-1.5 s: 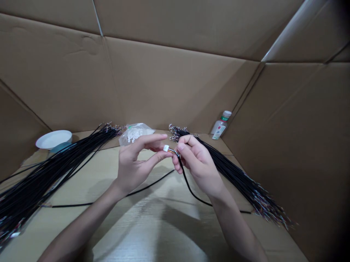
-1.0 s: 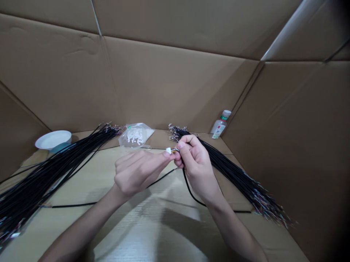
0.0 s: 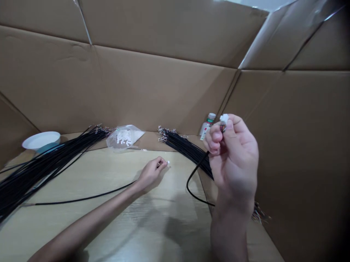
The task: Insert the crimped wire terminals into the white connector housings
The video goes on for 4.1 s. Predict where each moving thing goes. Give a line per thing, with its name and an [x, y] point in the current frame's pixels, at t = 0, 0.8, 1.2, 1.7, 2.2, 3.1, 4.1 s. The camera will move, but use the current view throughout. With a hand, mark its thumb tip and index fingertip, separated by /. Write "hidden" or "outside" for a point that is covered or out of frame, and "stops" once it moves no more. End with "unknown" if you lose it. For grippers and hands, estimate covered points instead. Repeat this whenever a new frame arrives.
black cable with white connector: [188, 188] [169, 186] [170, 189] [170, 190] [165, 190] [160, 192] [144, 145]
black cable with white connector: [101, 195] [70, 217] [88, 175] [87, 176] [82, 206] stops
left hand: [169, 162]/[167, 166] [165, 163]/[162, 170] [163, 169]/[166, 174] [161, 167]/[166, 171] [146, 146]/[147, 143] [143, 146]/[143, 148] [141, 139]/[140, 144]
right hand: [225, 114]/[223, 127] [177, 132]/[178, 136] [178, 132]/[179, 136] [178, 131]/[178, 135] [166, 133]/[167, 138] [149, 142]/[151, 143] [146, 148]/[145, 147]

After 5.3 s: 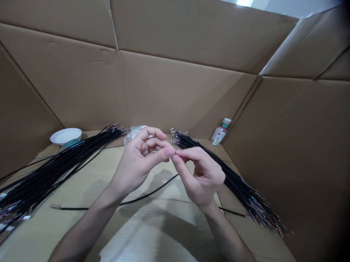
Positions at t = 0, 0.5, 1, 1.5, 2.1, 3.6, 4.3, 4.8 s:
black cable with white connector: [175, 153] [176, 153] [181, 157] [181, 155] [184, 198] [186, 197] [185, 196] [182, 198]
left hand: [176, 149]/[165, 140] [180, 157]/[166, 144] [181, 160]/[178, 152] [180, 154]/[168, 150] [169, 149]/[166, 156] [174, 153]/[161, 140] [172, 158]/[157, 148] [171, 165]/[160, 152]
right hand: [174, 157]/[173, 156] [179, 155]/[176, 155] [188, 156]/[185, 159] [188, 156]/[185, 156] [174, 156]/[174, 159] [181, 155]/[179, 159] [176, 165]/[171, 169] [174, 169]/[168, 173]

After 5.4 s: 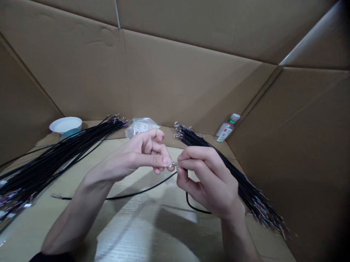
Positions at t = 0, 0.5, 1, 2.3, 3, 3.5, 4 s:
black cable with white connector: [188, 202] [186, 202] [186, 200] [175, 159] [194, 193] [192, 198] [191, 193]
left hand: [176, 163]/[163, 150] [176, 172]/[160, 151] [177, 168]/[159, 144] [176, 160]/[171, 160] [179, 149]/[175, 150] [176, 154]/[181, 150] [171, 150]/[175, 151]
right hand: [182, 166]/[176, 173] [176, 172]/[168, 176] [177, 164]/[171, 169] [176, 162]/[178, 167] [186, 152]/[186, 153] [181, 151]/[183, 158] [172, 158]/[174, 157]

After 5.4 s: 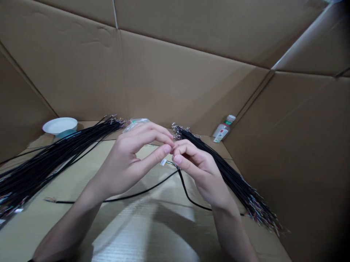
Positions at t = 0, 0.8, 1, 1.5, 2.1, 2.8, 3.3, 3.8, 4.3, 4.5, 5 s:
left hand: [171, 149]/[175, 149] [173, 160]/[170, 165] [174, 156]/[175, 163] [175, 156]/[174, 166] [174, 156]/[176, 168] [177, 154]/[177, 165] [176, 153]/[177, 163] [177, 152]/[178, 162] [177, 151]/[177, 161] [177, 149]/[176, 160] [178, 149]/[177, 158]
right hand: [174, 155]/[176, 166] [179, 151]/[181, 162] [179, 156]/[183, 167] [177, 163]/[186, 174] [175, 166]/[184, 176] [178, 164]/[185, 171] [180, 162]/[183, 171] [179, 162]/[185, 171] [179, 161]/[186, 169] [180, 159]/[186, 168] [181, 158]/[186, 168]

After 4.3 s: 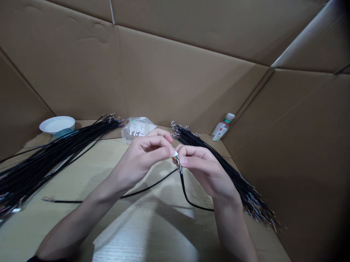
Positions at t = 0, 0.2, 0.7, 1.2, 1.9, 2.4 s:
left hand: [176, 150]/[175, 160] [175, 148]/[174, 159] [176, 148]/[175, 157] [176, 153]/[174, 159] [178, 148]/[177, 156] [169, 140]/[170, 148]
right hand: [177, 160]/[184, 168] [178, 158]/[184, 167] [179, 157]/[184, 167] [176, 156]/[181, 166] [177, 150]/[180, 161] [176, 148]/[167, 151]

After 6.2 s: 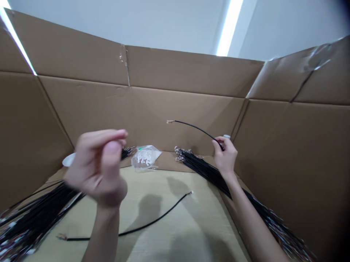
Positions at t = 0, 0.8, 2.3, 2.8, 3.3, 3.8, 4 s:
black cable with crimped terminals: [220, 145] [202, 151] [225, 218] [221, 208] [219, 209] [216, 208] [215, 208]
small white connector housing: hidden hidden hidden hidden hidden [170, 149] [178, 163]
left hand: [119, 136]/[129, 127] [140, 151]/[136, 135] [150, 158]/[147, 155] [151, 162]/[149, 158] [151, 158]/[147, 155] [169, 153]/[171, 145] [176, 167]/[185, 158]
right hand: [215, 141]/[215, 141] [210, 158]/[213, 158] [205, 162]/[201, 172] [200, 160]/[196, 170] [198, 159]/[191, 166] [190, 168]/[192, 171] [188, 172]/[191, 174]

